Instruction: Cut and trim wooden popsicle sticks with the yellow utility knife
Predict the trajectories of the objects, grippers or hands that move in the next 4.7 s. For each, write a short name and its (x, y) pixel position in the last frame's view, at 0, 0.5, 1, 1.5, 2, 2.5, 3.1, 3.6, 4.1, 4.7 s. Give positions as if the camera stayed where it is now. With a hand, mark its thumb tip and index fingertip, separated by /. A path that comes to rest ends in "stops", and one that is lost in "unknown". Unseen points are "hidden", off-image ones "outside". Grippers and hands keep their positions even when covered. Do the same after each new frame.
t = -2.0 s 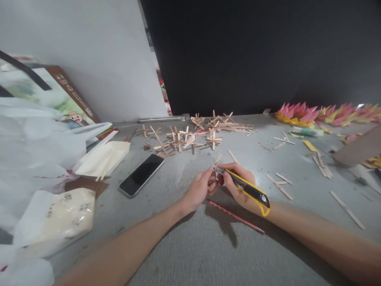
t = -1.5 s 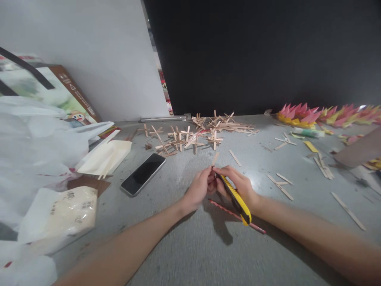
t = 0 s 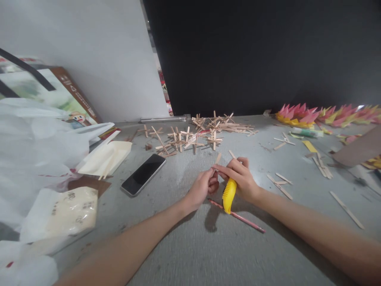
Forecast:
yellow utility knife: (229, 193) (230, 193) (223, 185) (216, 183) (222, 177) (233, 158) (229, 167) (226, 165) (230, 163) (226, 167)
wooden popsicle stick: (217, 162) (218, 163) (217, 164) (213, 161) (208, 158) (208, 160) (209, 158) (212, 159) (215, 161) (206, 159)
wooden popsicle stick: (233, 156) (233, 156) (233, 156) (233, 156) hidden hidden (217, 162) hidden hidden hidden
left hand: (216, 167)/(212, 181) (217, 168)/(212, 181) (217, 168)/(216, 178) (221, 185)/(217, 179) (210, 165)/(205, 177) (208, 164)/(204, 178) (209, 163)/(205, 178) (212, 164)/(207, 178) (215, 166)/(210, 181) (213, 164)/(211, 174)
right hand: (223, 175)/(214, 166) (221, 174)/(214, 171) (221, 170)/(215, 171) (221, 172)/(215, 171) (225, 164)/(221, 164) (240, 159)/(235, 158) (227, 169)/(219, 164) (220, 170)/(222, 175) (220, 167)/(234, 173) (221, 170)/(221, 174)

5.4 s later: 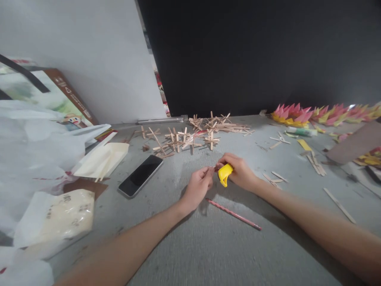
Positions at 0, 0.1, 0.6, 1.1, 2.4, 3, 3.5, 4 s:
yellow utility knife: (224, 173) (226, 170) (223, 182) (251, 178) (240, 189) (235, 194) (232, 197) (235, 198)
left hand: (216, 167)/(214, 177) (215, 166)/(213, 170) (211, 165)/(211, 168) (216, 172)/(214, 165) (216, 175)/(211, 161) (215, 178)/(214, 164) (216, 178)/(213, 167) unknown
right hand: (219, 165)/(219, 168) (219, 165)/(220, 168) (218, 168)/(215, 171) (234, 162)/(225, 156) (224, 177)/(217, 174) (220, 182)/(213, 177) (219, 184)/(210, 181) (220, 184)/(211, 180)

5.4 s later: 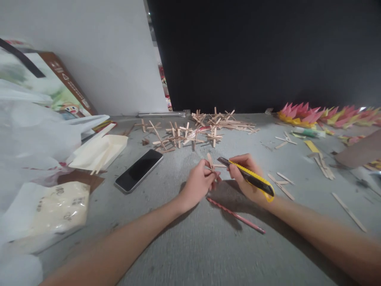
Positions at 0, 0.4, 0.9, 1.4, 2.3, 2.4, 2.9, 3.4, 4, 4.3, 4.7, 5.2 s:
yellow utility knife: (249, 176) (250, 159) (232, 160) (226, 161) (224, 160) (223, 159) (223, 159) (228, 162) (228, 162) (230, 163) stops
wooden popsicle stick: (211, 163) (223, 179) (222, 189) (219, 185) (216, 184) (216, 184) (217, 186) (216, 184) (215, 191) (217, 192) (216, 192) (210, 192)
left hand: (221, 173)/(215, 171) (212, 173)/(215, 176) (213, 180)/(212, 178) (211, 179)/(213, 180) (211, 177)/(213, 180) (210, 177)/(212, 180) (211, 174)/(213, 177) (211, 180)/(204, 182) (213, 174)/(214, 173) (212, 176)/(211, 178) (211, 178)/(208, 179) (211, 190)/(209, 191)
right hand: (231, 166)/(232, 163) (230, 157)/(230, 155) (222, 168)/(232, 158) (218, 169)/(226, 162) (213, 173)/(219, 166) (213, 173)/(219, 166) (214, 173)/(219, 167) (217, 176)/(222, 169) (217, 175)/(221, 168) (217, 175)/(222, 171) (217, 176)/(222, 171) (219, 176)/(227, 170)

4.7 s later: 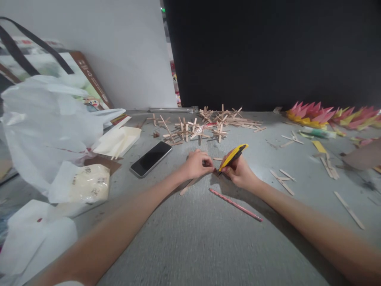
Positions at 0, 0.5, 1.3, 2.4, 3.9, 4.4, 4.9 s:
wooden popsicle stick: (218, 183) (213, 182) (214, 179) (221, 180) (218, 180) (210, 182) (204, 174)
pink patterned pencil: (235, 204) (235, 204) (235, 204) (235, 203) (233, 202) (230, 204) (223, 190)
left hand: (214, 170)/(212, 171) (213, 180)/(211, 181) (214, 171)/(213, 172) (224, 183)/(220, 171) (223, 182)/(219, 172) (213, 184)/(214, 183) (213, 167)/(211, 170)
right hand: (220, 167)/(225, 163) (221, 168)/(229, 163) (221, 167)/(227, 162) (224, 162)/(232, 158) (225, 169)/(223, 169) (224, 169)/(225, 167) (224, 168)/(225, 163)

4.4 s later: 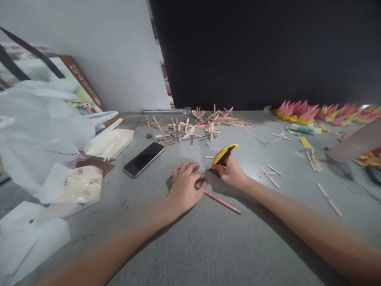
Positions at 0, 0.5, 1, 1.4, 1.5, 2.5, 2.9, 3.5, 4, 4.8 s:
wooden popsicle stick: (201, 180) (196, 173) (196, 174) (200, 174) (202, 175) (213, 176) stops
pink patterned pencil: (219, 200) (213, 187) (213, 188) (216, 188) (216, 185) stops
left hand: (204, 181)/(205, 181) (204, 166)/(203, 168) (206, 165)/(205, 168) (206, 168)/(208, 166) (215, 177)/(212, 170) (216, 179)/(215, 167) stops
right hand: (214, 167)/(215, 165) (215, 166)/(215, 161) (214, 165)/(216, 165) (216, 157)/(223, 158) (215, 158)/(222, 157) (215, 157)/(225, 155) (215, 158)/(225, 155) (214, 161)/(221, 159) (215, 160)/(221, 161) unknown

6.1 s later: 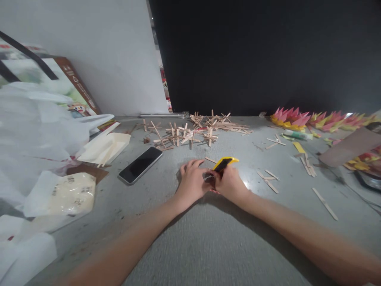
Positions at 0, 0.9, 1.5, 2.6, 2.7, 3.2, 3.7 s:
yellow utility knife: (223, 164) (239, 180) (239, 182) (239, 184) stops
left hand: (212, 183)/(212, 176) (218, 188)/(217, 174) stops
right hand: (214, 170)/(219, 170) (218, 175)/(220, 176) stops

